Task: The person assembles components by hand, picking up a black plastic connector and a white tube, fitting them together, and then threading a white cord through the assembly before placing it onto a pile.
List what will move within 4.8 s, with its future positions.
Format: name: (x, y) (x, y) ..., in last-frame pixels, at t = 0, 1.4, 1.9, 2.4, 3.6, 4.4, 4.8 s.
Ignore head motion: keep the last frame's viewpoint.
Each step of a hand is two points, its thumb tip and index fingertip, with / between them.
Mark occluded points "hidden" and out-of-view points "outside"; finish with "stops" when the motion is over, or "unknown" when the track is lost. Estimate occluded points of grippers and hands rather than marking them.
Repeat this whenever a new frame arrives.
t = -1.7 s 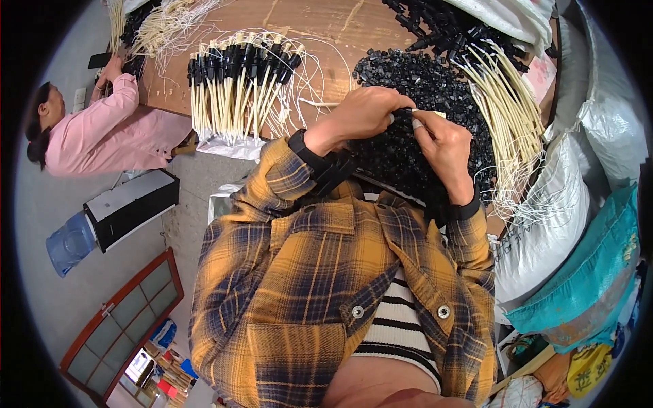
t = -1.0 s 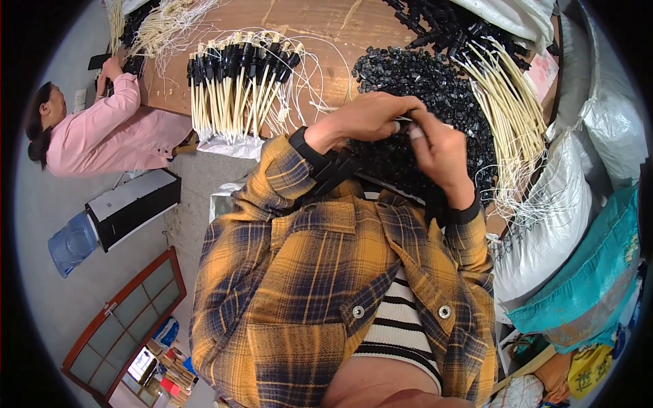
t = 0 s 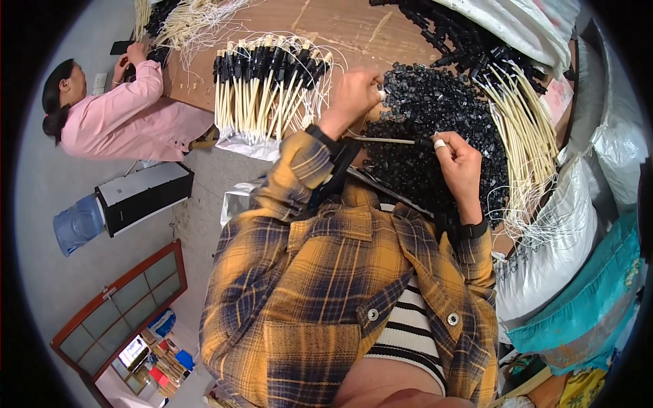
cream tube with white cord: (390, 141) (408, 116) (360, 102) (251, 86) hidden hidden hidden
black plastic connector: (424, 144) (419, 118) (422, 128) (272, 54) hidden hidden hidden
cream tube with white cord: hidden hidden hidden hidden (468, 110) (443, 122) (410, 106)
black plastic connector: hidden hidden hidden hidden (408, 78) (395, 96) (398, 105)
left hand: (373, 88)/(374, 79) (419, 113)/(427, 110) (410, 126)/(425, 117) (276, 61)/(269, 48) (404, 87)/(424, 72) (395, 85)/(410, 92) (401, 108)/(422, 103)
right hand: (440, 142)/(437, 140) (437, 133)/(441, 131) (431, 138)/(431, 129) (422, 110)/(425, 98) (488, 143)/(488, 133) (471, 147)/(472, 123) (476, 149)/(493, 114)

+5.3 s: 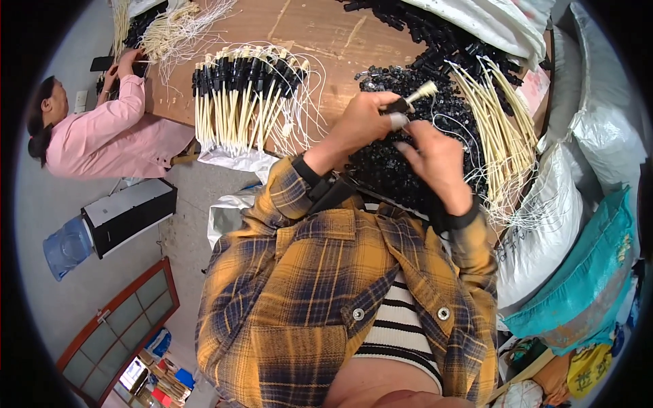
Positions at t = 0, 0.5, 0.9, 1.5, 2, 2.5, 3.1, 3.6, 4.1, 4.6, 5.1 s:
cream tube with white cord: (406, 100) (366, 115) (377, 131) (371, 141) (354, 121) (380, 115) (350, 102) (346, 116) (230, 96) hidden hidden
black plastic connector: (396, 106) (392, 115) (395, 131) (407, 139) (417, 132) (409, 124) (396, 122) (399, 125) (250, 68) hidden hidden
left hand: (394, 118)/(398, 112) (376, 120)/(395, 106) (387, 136)/(409, 117) (364, 85)/(368, 78) (408, 122)/(420, 115) (403, 124)/(413, 116) (396, 115)/(407, 106) (395, 132)/(405, 113) (251, 67)/(248, 59) (300, 63)/(306, 42) (393, 64)/(418, 69)
right hand: (407, 143)/(412, 129) (416, 127)/(415, 122) (405, 137)/(405, 127) (421, 136)/(417, 133) (424, 132)/(417, 128) (415, 126)/(415, 120) (414, 130)/(422, 127) (420, 136)/(418, 124) (403, 101)/(402, 91) (453, 112)/(454, 107) (482, 140)/(485, 133)

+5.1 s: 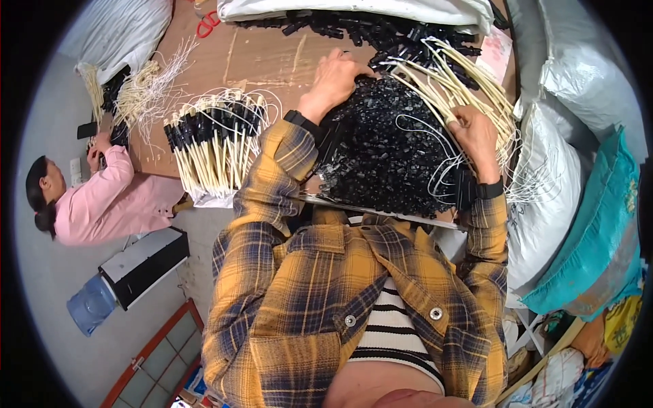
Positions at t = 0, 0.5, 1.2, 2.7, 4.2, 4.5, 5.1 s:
cream tube with white cord: (431, 96) (393, 91) (381, 117) (309, 138) (355, 135) (313, 142) (306, 116)
black plastic connector: (364, 79) (332, 75) (334, 103) (365, 129) (375, 129) (370, 122) (375, 125)
left hand: (344, 74)/(370, 70) (331, 82)/(340, 65) (332, 109)/(347, 100) (351, 139)/(367, 121) (355, 110)/(358, 103) (376, 120)/(373, 108) (367, 124)/(377, 109)
right hand: (454, 123)/(455, 115) (429, 123)/(429, 113) (412, 143)/(411, 131) (371, 139)/(368, 130) (386, 125)/(386, 128) (379, 124)/(377, 122) (391, 124)/(388, 123)

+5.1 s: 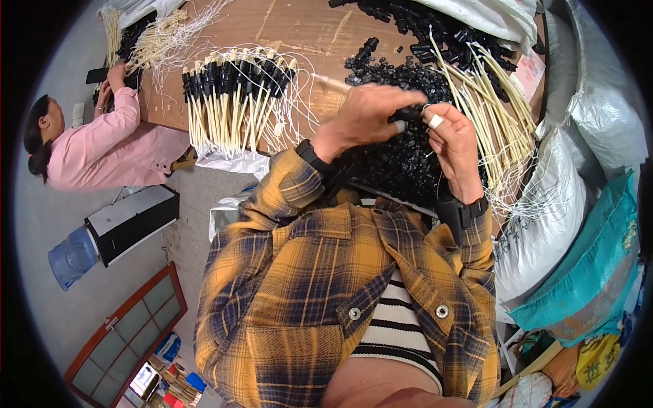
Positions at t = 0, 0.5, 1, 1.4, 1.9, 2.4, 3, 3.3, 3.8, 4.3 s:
cream tube with white cord: (342, 87) (336, 97) (207, 102) hidden hidden hidden hidden hidden hidden hidden
black plastic connector: (410, 111) (303, 78) (214, 69) hidden hidden hidden hidden hidden hidden hidden
cream tube with white cord: hidden hidden (444, 75) (444, 69) (406, 87) (388, 110) (392, 93) (351, 105) (326, 105) (359, 124)
black plastic connector: (368, 47) (368, 47) (368, 47) (369, 48) (362, 64) (369, 79) (377, 99) (382, 107) (381, 108) (387, 118)
left hand: (401, 108)/(414, 96) (391, 118)/(403, 114) (227, 72)/(211, 58) (366, 51)/(374, 39) (356, 74)/(372, 57) (398, 107)/(422, 109) (375, 110)/(388, 95) (368, 109)/(385, 95) (384, 111)/(397, 99) (378, 108)/(388, 102)
right hand: (427, 114)/(423, 112) (405, 122)/(412, 122) (393, 106)/(399, 84) (455, 98)/(463, 98) (439, 122)/(437, 112) (434, 108)/(432, 93) (403, 121)/(403, 111) (406, 115)/(404, 108) (398, 120)/(399, 112) (403, 121)/(396, 112)

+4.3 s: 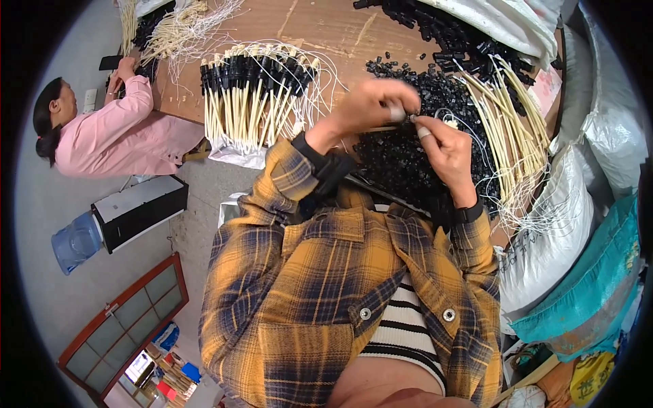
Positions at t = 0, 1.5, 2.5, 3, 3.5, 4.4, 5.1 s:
cream tube with white cord: (381, 129) (365, 110) hidden hidden hidden hidden hidden
black plastic connector: (407, 124) (426, 123) hidden hidden hidden hidden hidden
cream tube with white cord: hidden hidden hidden (481, 96) (456, 90) (439, 118) (418, 95)
black plastic connector: hidden hidden hidden (434, 60) (411, 60) (409, 97) (402, 101)
left hand: (399, 113)/(409, 108) (425, 119)/(441, 102) (321, 76)/(312, 53) (423, 57)/(439, 60) (413, 69)/(419, 57) (412, 90)/(421, 88) (406, 113)/(412, 102)
right hand: (422, 128)/(416, 119) (453, 124)/(446, 114) (420, 123)/(427, 103) (507, 117)/(509, 114) (474, 119)/(476, 107) (463, 130)/(466, 105) (422, 127)/(425, 118)

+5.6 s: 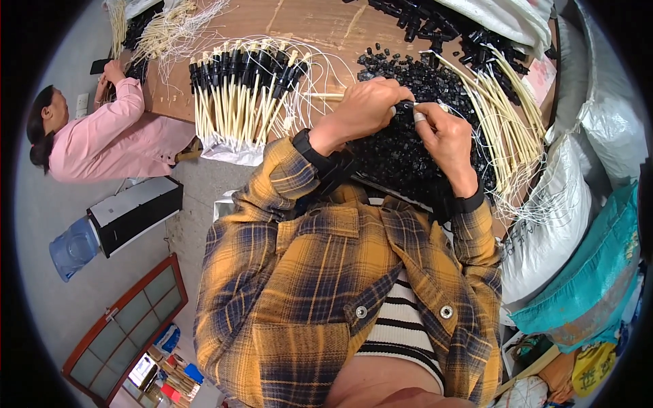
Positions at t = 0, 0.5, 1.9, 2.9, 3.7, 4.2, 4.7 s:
cream tube with white cord: (342, 97) (340, 102) (397, 107) (324, 104) hidden hidden hidden
cream tube with white cord: hidden hidden hidden hidden (462, 79) (423, 82) (426, 110)
black plastic connector: hidden hidden hidden hidden (414, 36) (379, 57) (405, 100)
left hand: (389, 107)/(410, 95) (406, 108)/(411, 104) (411, 102)/(417, 99) (382, 106)/(392, 102) (409, 39)/(408, 34) (373, 64)/(384, 48) (392, 93)/(414, 88)
right hand: (420, 115)/(419, 107) (419, 115)/(418, 104) (421, 111)/(423, 105) (406, 114)/(414, 104) (491, 94)/(492, 90) (459, 107)/(459, 97) (445, 121)/(445, 106)

